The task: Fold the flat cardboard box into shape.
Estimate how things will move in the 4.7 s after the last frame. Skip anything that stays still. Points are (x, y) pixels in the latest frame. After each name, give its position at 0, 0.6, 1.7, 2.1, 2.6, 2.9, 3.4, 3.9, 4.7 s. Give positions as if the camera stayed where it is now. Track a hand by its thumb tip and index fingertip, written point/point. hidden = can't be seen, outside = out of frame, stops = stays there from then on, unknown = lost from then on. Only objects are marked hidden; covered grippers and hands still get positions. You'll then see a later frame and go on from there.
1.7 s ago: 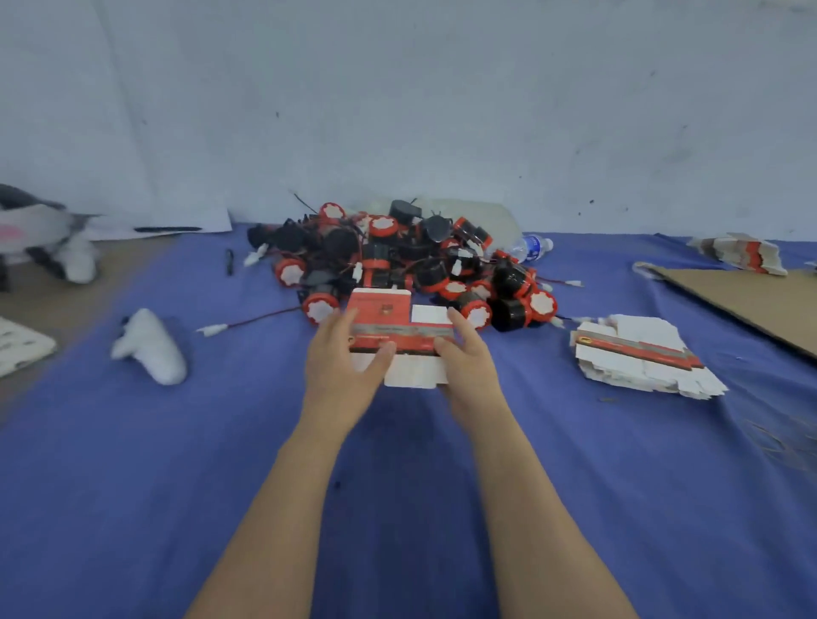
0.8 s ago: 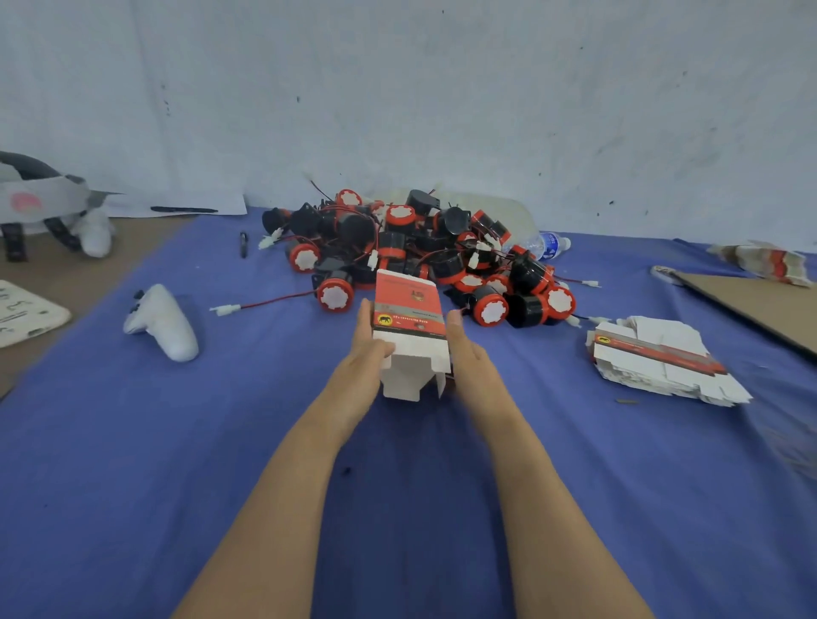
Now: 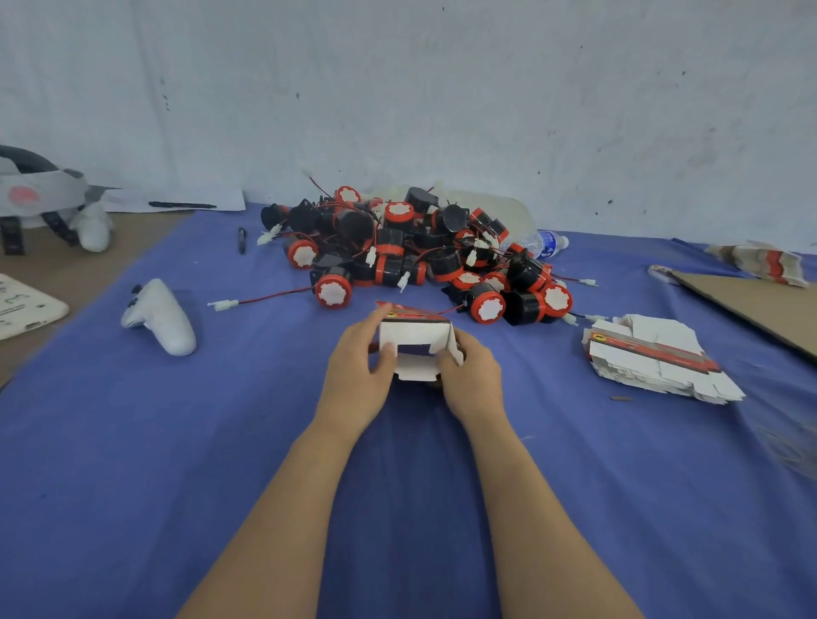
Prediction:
red and white cardboard box: (416, 342) (405, 337) (436, 341) (414, 341) (419, 339) (404, 329) (401, 326) (390, 327) (379, 325)
left hand: (387, 338)/(387, 296) (379, 333)/(372, 288) (428, 336)/(412, 314) (396, 344)/(383, 312) (392, 330)/(394, 311) (371, 324)/(376, 313) (360, 298)/(401, 311) (384, 324)/(370, 316) (362, 292)/(378, 295)
right hand: (447, 348)/(437, 326) (416, 332)/(423, 326) (455, 313)/(457, 306) (425, 339)/(436, 303) (425, 338)/(446, 308) (409, 321)/(409, 327) (368, 366)/(375, 351) (376, 375)/(368, 378) (448, 300)/(407, 323)

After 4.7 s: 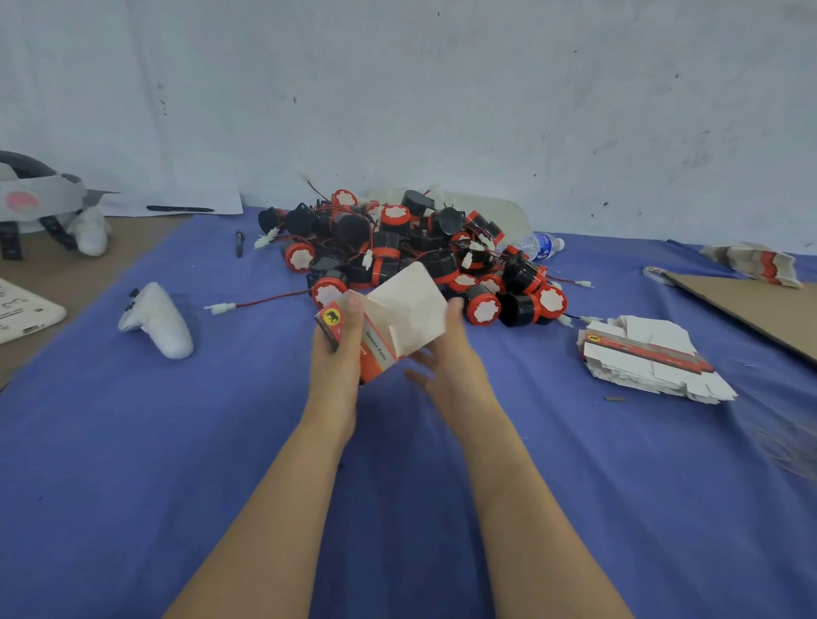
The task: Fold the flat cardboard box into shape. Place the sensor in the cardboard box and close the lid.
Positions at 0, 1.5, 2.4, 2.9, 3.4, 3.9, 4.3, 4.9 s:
red and white cardboard box: (374, 327) (369, 333) (315, 318) (331, 316) (347, 318) (352, 323) (383, 338) (391, 339)
black and red wired sensor: (481, 305) (481, 305) (481, 305) (472, 305) (461, 316) (456, 315) (386, 324) (381, 347)
left hand: (357, 295)/(373, 297) (354, 319)/(339, 326) (272, 318)/(274, 315) (289, 317)/(286, 308) (300, 317)/(314, 316) (311, 317)/(316, 314) (362, 334)/(370, 355) (383, 338)/(365, 339)
right hand: (443, 302)/(402, 325) (390, 336)/(409, 379) (382, 348)/(402, 342) (395, 339)/(410, 332) (493, 337)/(509, 349) (451, 323)/(466, 302) (399, 339)/(387, 291) (404, 345)/(390, 348)

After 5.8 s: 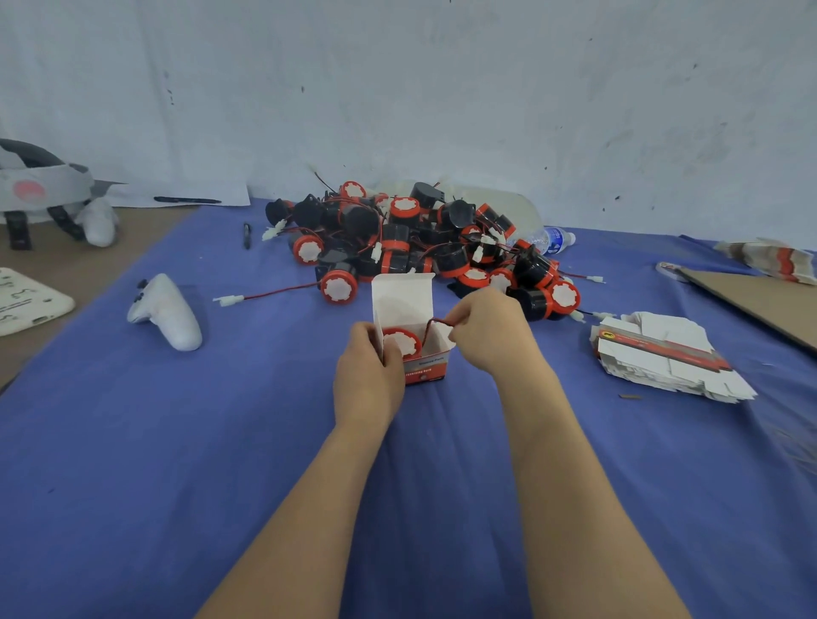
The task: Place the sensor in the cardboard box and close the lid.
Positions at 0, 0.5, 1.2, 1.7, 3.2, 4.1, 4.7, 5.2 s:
red and white cardboard box: (412, 342) (408, 343) (411, 343) (410, 343) (428, 354) (423, 358) stops
left hand: (385, 332)/(381, 331) (389, 333)/(381, 334) (391, 336)/(383, 336) (393, 338)/(383, 337) (407, 323)/(411, 306) (413, 346)/(413, 322) (423, 346)/(424, 323) (405, 331)/(407, 320)
right hand: (466, 333)/(453, 330) (424, 322)/(427, 334) (444, 330)/(431, 314) (428, 319)/(429, 323) (446, 338)/(450, 297) (439, 355)/(433, 319) (441, 337)/(431, 320) (443, 328)/(421, 334)

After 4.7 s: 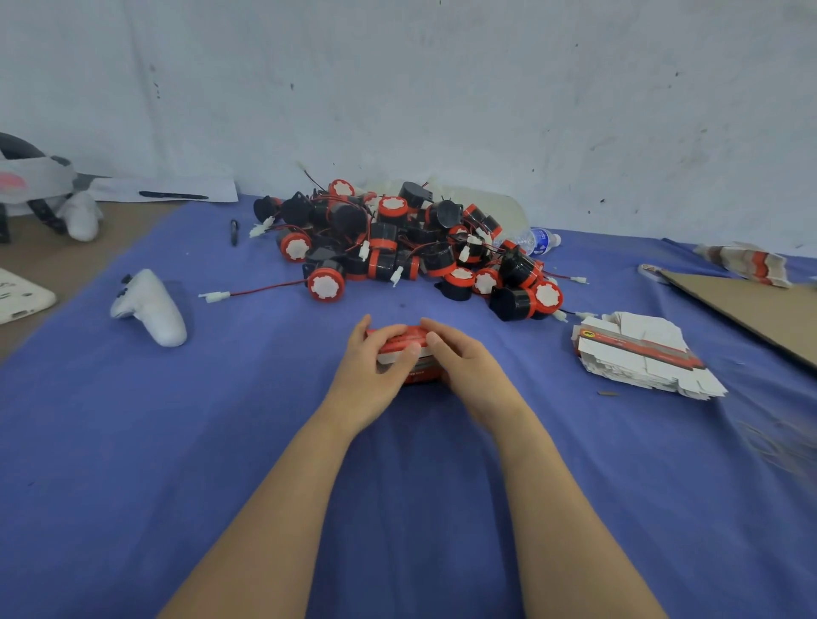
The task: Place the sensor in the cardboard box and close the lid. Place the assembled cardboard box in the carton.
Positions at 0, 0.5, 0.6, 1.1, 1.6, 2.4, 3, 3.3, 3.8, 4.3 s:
red and white cardboard box: (410, 354) (406, 356) (403, 353) (405, 336) outside hidden hidden hidden hidden hidden
red and white cardboard box: (643, 348) (643, 348) (643, 348) (643, 348) (643, 348) (643, 348) (639, 305) (583, 270) (414, 292) (423, 315)
left hand: (407, 343)/(409, 320) (391, 328)/(393, 318) (382, 333)/(369, 308) (403, 336)/(368, 294) outside (776, 326)/(788, 328) (596, 314)/(579, 288) (550, 291)/(503, 256) (367, 325)/(361, 272) (390, 330)/(380, 281)
right hand: (425, 335)/(416, 317) (428, 326)/(406, 331) (425, 331)/(416, 320) (427, 337)/(434, 311) outside outside/(800, 355) (683, 350)/(679, 340) (618, 328)/(620, 309) (418, 334)/(439, 295) (452, 327)/(445, 316)

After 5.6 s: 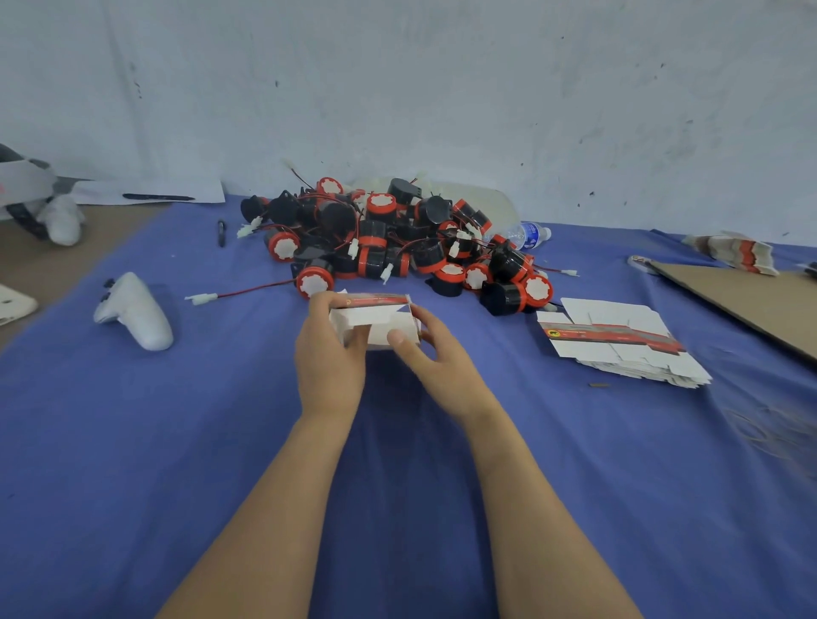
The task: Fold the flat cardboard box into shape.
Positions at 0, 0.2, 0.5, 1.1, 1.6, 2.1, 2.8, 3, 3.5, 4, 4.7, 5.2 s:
red and white cardboard box: (375, 319) (384, 326) (401, 322) (390, 328) (417, 324) (402, 325) (413, 329) (412, 322) (388, 306) (410, 309) (219, 243) (241, 241)
black and red wired sensor: (313, 278) (313, 278) (313, 278) (313, 278) (313, 278) (313, 278) (313, 278) (313, 278) (313, 278) (313, 278) (313, 278) (377, 247)
left hand: (360, 318)/(348, 298) (371, 306)/(347, 287) (386, 315)/(368, 287) (374, 294)/(379, 306) (396, 297)/(395, 269) (369, 323)/(379, 284) (393, 321)/(382, 269) (391, 300)/(370, 265) (394, 316)/(358, 270) (416, 310)/(365, 263) (188, 268)/(198, 281) (211, 255)/(222, 264)
right hand: (391, 331)/(394, 308) (404, 331)/(419, 289) (417, 319)/(425, 303) (410, 308)/(421, 281) (429, 317)/(421, 295) (430, 282)/(396, 301) (422, 326)/(426, 290) (439, 292)/(432, 272) (421, 299)/(412, 313) (407, 340)/(397, 360) (311, 271)/(351, 283) (355, 246)/(390, 242)

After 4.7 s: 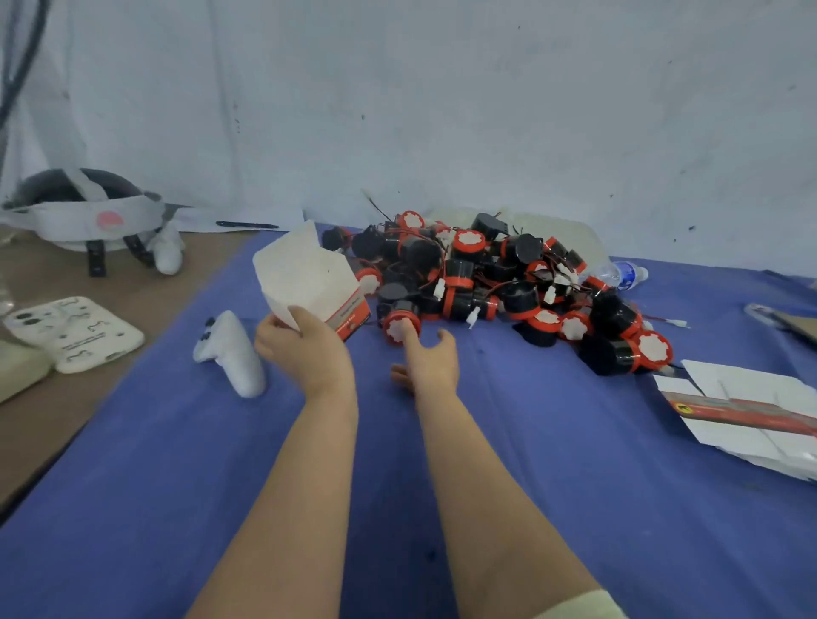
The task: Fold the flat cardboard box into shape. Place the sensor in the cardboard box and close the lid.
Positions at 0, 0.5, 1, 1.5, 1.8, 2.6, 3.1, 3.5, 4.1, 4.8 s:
red and white cardboard box: (315, 286) (336, 284) (450, 369) (469, 364) (473, 373) (515, 392) (471, 373) (484, 377) (502, 389) (498, 380)
black and red wired sensor: (400, 318) (472, 293) (491, 338) (477, 375) (468, 395) (509, 405) (466, 386) (479, 392) (490, 395) (502, 397)
left hand: (288, 315)/(293, 324) (309, 300)/(319, 310) (463, 370)/(461, 383) (441, 356)/(465, 372) (462, 387)/(455, 387) (498, 391)/(482, 356) (450, 371)/(439, 365) (464, 384)/(443, 359) (481, 403)/(467, 346) (491, 384)/(462, 353)
right hand: (404, 318)/(438, 328) (450, 292)/(485, 288) (465, 354)/(494, 301) (464, 376)/(485, 382) (489, 397)/(468, 391) (556, 332)/(559, 354) (542, 382)/(550, 397) (543, 370)/(535, 392) (527, 424)/(513, 418) (527, 390)/(508, 387)

